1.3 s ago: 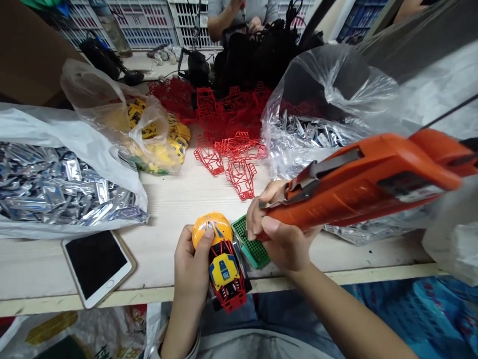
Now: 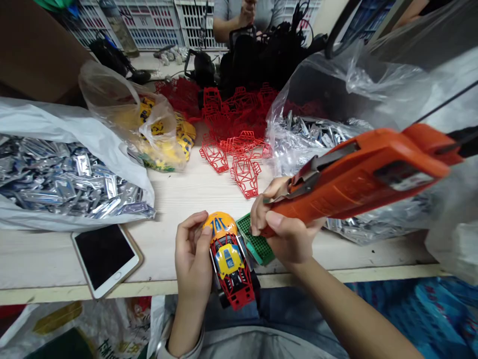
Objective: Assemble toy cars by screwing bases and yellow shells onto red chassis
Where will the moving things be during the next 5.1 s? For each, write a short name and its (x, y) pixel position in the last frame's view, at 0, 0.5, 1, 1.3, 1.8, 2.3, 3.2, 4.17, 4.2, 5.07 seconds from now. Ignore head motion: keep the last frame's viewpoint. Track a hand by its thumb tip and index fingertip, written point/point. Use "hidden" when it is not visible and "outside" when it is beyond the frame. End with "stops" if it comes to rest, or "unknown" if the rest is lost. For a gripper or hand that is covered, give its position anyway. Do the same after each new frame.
orange electric screwdriver: (358, 179) hidden hidden hidden (271, 130) (331, 125) (402, 177) hidden hidden hidden
left hand: (209, 224)/(204, 218) (227, 234)/(234, 230) (214, 223)/(215, 208) (216, 224)/(220, 213) (217, 227)/(216, 216) (237, 261)/(212, 228) (236, 256)/(217, 223) (225, 256)/(231, 252) (224, 256)/(230, 252) (231, 254)/(205, 220)

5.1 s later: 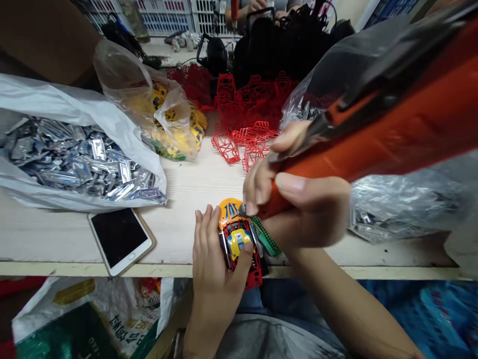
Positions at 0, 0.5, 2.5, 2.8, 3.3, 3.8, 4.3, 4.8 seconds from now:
orange electric screwdriver: (388, 125) (288, 86) outside stops
yellow and red toy car body: (239, 240) (239, 244) (8, 338) hidden hidden hidden hidden hidden
black toy car base: hidden hidden (212, 246) (197, 235) (178, 216) stops
green perforated screw tray: (269, 235) (269, 235) (269, 235) (269, 235) (269, 235) (295, 228) (310, 230) (307, 231)
left hand: (241, 243)/(217, 209) (244, 240)/(222, 209) (22, 350)/outside (127, 319)/(112, 299) (142, 272)/(131, 302) (279, 249)/(262, 204) (271, 251)/(242, 207) (268, 252)/(242, 205)
right hand: (261, 160)/(260, 160) (196, 177)/(214, 179) (214, 261)/(219, 281) (181, 244)/(203, 259) (273, 246)/(262, 236) (316, 223)/(313, 209) (324, 240)/(329, 211) (324, 243)/(338, 217)

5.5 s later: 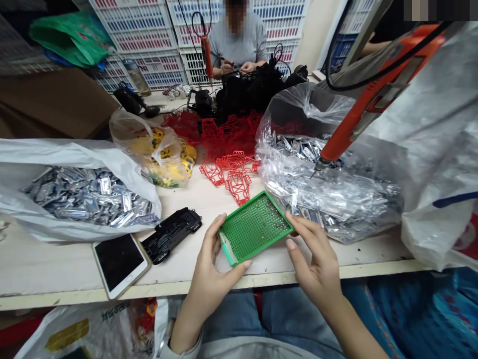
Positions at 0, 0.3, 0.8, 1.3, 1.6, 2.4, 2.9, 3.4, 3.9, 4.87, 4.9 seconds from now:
green perforated screw tray: (255, 228) (251, 237) (242, 230) (242, 229) (236, 219) (237, 230) (243, 240) (244, 234) (238, 227) (240, 232) (242, 239)
left hand: (246, 257)/(224, 218) (242, 263)/(228, 221) (229, 252)/(214, 203) (236, 250)/(222, 215) (271, 247)/(265, 217) (236, 257)/(211, 212) (238, 250)/(223, 210) (239, 254)/(219, 214) (237, 253)/(212, 218) (235, 247)/(217, 211) (235, 247)/(218, 211)
right hand: (291, 240)/(288, 214) (283, 243)/(276, 229) (269, 239)/(267, 231) (268, 237)/(262, 219) (270, 238)/(263, 223) (256, 231)/(252, 208) (258, 232)/(261, 204) (258, 235)/(257, 209) (257, 236)/(253, 209) (257, 232)/(254, 207) (258, 232)/(255, 207)

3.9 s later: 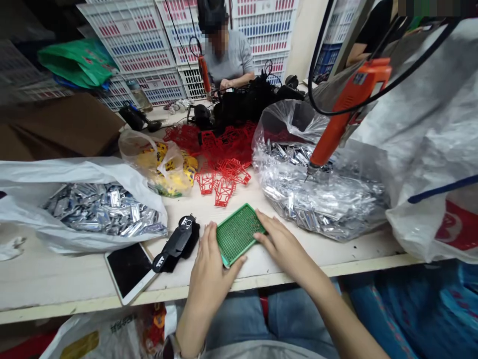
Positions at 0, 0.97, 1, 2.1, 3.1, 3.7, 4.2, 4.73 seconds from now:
green perforated screw tray: (240, 234) (242, 239) (245, 245) (239, 232) (249, 236) (254, 229) stops
left hand: (240, 259)/(215, 226) (238, 253)/(219, 219) (238, 254)/(220, 220) (242, 251)/(213, 223) (244, 244)/(224, 201) (251, 250)/(235, 211) (252, 250)/(235, 217) (253, 252)/(233, 216)
right hand: (258, 241)/(253, 216) (258, 238)/(254, 214) (259, 238)/(255, 214) (257, 235)/(253, 205) (269, 228)/(269, 209) (275, 236)/(271, 217) (238, 257)/(253, 231) (252, 254)/(242, 237)

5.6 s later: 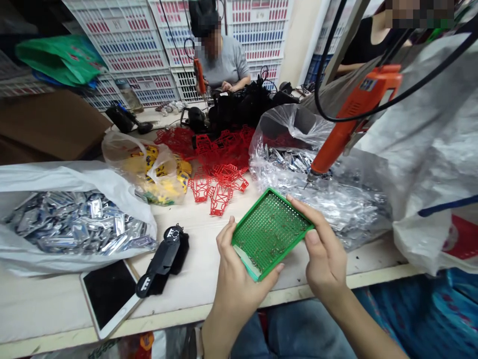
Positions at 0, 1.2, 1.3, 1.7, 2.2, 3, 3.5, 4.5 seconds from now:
green perforated screw tray: (270, 233) (265, 230) (262, 221) (263, 213) (259, 210) (266, 227) stops
left hand: (274, 260)/(235, 223) (260, 245)/(235, 197) (260, 244)/(234, 198) (261, 233)/(235, 187) (256, 237)/(236, 194) (265, 253)/(245, 202) stops
right hand: (305, 228)/(292, 201) (288, 223)/(287, 207) (291, 223)/(287, 207) (290, 213)/(287, 195) (281, 217)/(281, 198) (285, 240)/(271, 225) (280, 244)/(266, 230) (284, 249)/(266, 239)

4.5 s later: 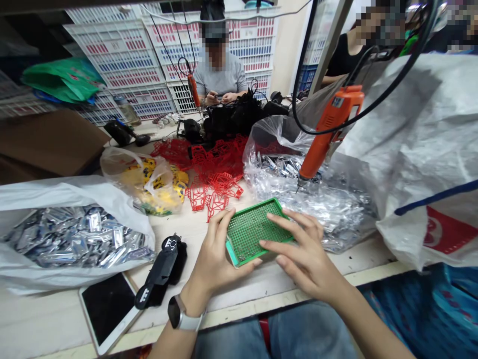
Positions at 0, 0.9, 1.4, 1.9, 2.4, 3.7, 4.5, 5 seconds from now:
green perforated screw tray: (258, 231) (257, 226) (254, 228) (256, 241) (245, 246) (241, 257) (231, 254) (261, 253)
left hand: (260, 259)/(238, 209) (252, 271)/(218, 208) (257, 254)/(228, 208) (252, 267)/(226, 223) (242, 267)/(225, 227) (235, 276)/(223, 237) (227, 271)/(212, 235) (252, 276)/(243, 232)
right hand: (277, 252)/(260, 243) (288, 239)/(280, 194) (281, 228)/(273, 205) (279, 245)/(276, 217) (274, 242)/(262, 231) (286, 231)/(289, 238) (319, 223)/(306, 222) (294, 244)/(282, 238)

